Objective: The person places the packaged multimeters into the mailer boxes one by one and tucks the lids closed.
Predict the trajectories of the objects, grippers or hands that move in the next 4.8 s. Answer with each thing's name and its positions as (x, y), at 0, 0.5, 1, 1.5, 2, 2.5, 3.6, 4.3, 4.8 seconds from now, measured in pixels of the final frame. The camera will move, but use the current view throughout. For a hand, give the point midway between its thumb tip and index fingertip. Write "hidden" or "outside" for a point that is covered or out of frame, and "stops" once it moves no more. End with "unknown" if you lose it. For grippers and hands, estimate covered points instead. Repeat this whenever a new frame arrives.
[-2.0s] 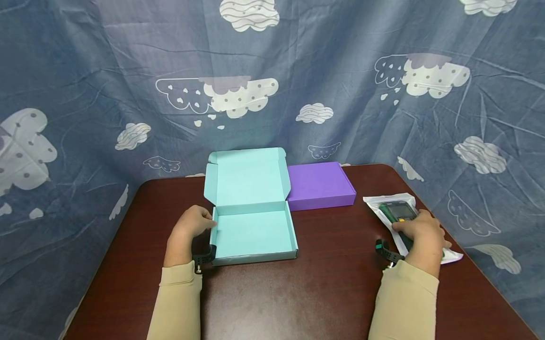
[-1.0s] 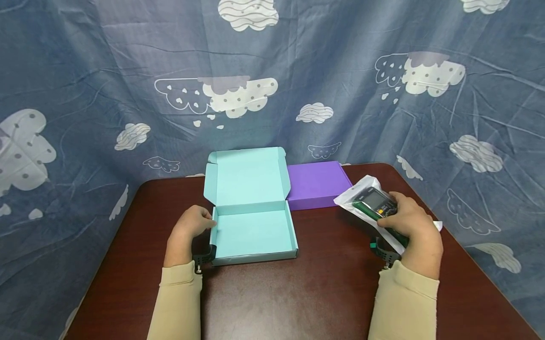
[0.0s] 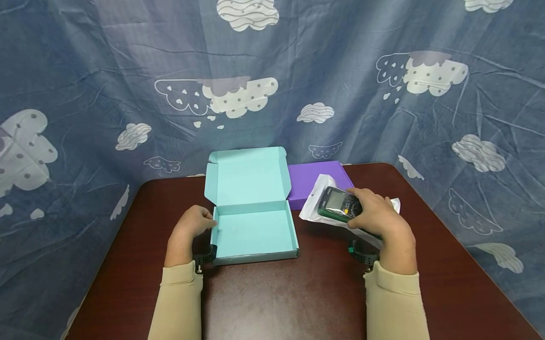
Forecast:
bagged green multimeter: (350, 209) (335, 211) (327, 216) (319, 219) (311, 221) (302, 222) (283, 225) stops
right hand: (361, 208) (346, 213) (338, 217) (329, 220) (322, 222) (311, 224) (289, 226) (306, 212) (321, 222)

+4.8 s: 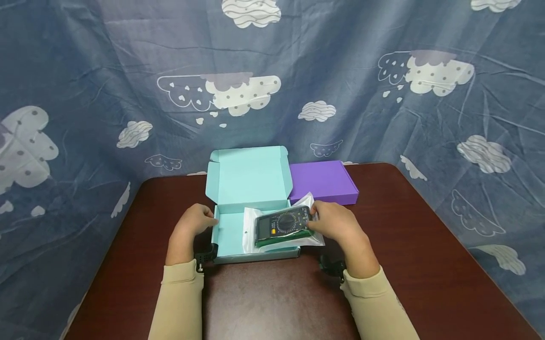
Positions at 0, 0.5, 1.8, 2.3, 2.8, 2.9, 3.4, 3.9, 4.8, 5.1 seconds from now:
bagged green multimeter: (282, 226) (278, 226) (275, 225) (272, 225) (267, 227) (267, 227) (263, 227) (260, 228) stops
right hand: (323, 222) (317, 221) (311, 219) (307, 220) (302, 221) (302, 221) (298, 223) (294, 223) (297, 232) (295, 233)

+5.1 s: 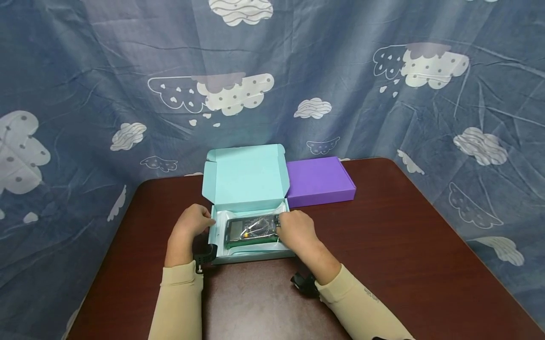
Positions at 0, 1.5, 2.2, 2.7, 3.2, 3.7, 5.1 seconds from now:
bagged green multimeter: (254, 230) (243, 228) stops
light blue mailer box: (250, 209) (250, 209) (249, 207) (249, 207) (250, 218) (245, 218) (240, 212)
left hand: (221, 225) (208, 189) (216, 188) (208, 192) (214, 201) (205, 200) (207, 202)
right hand: (292, 232) (303, 192) (297, 192) (302, 193) (301, 197) (298, 197) (289, 202)

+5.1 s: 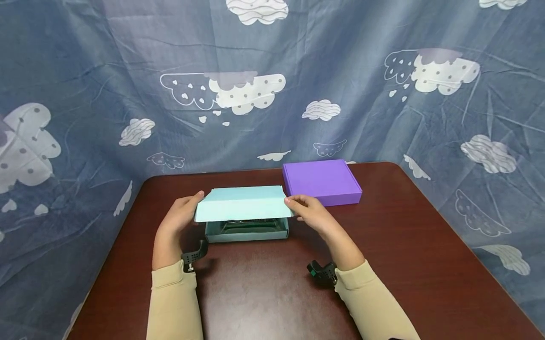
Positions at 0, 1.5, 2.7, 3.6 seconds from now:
left hand: (214, 201) (219, 226) stops
right hand: (297, 204) (296, 217) stops

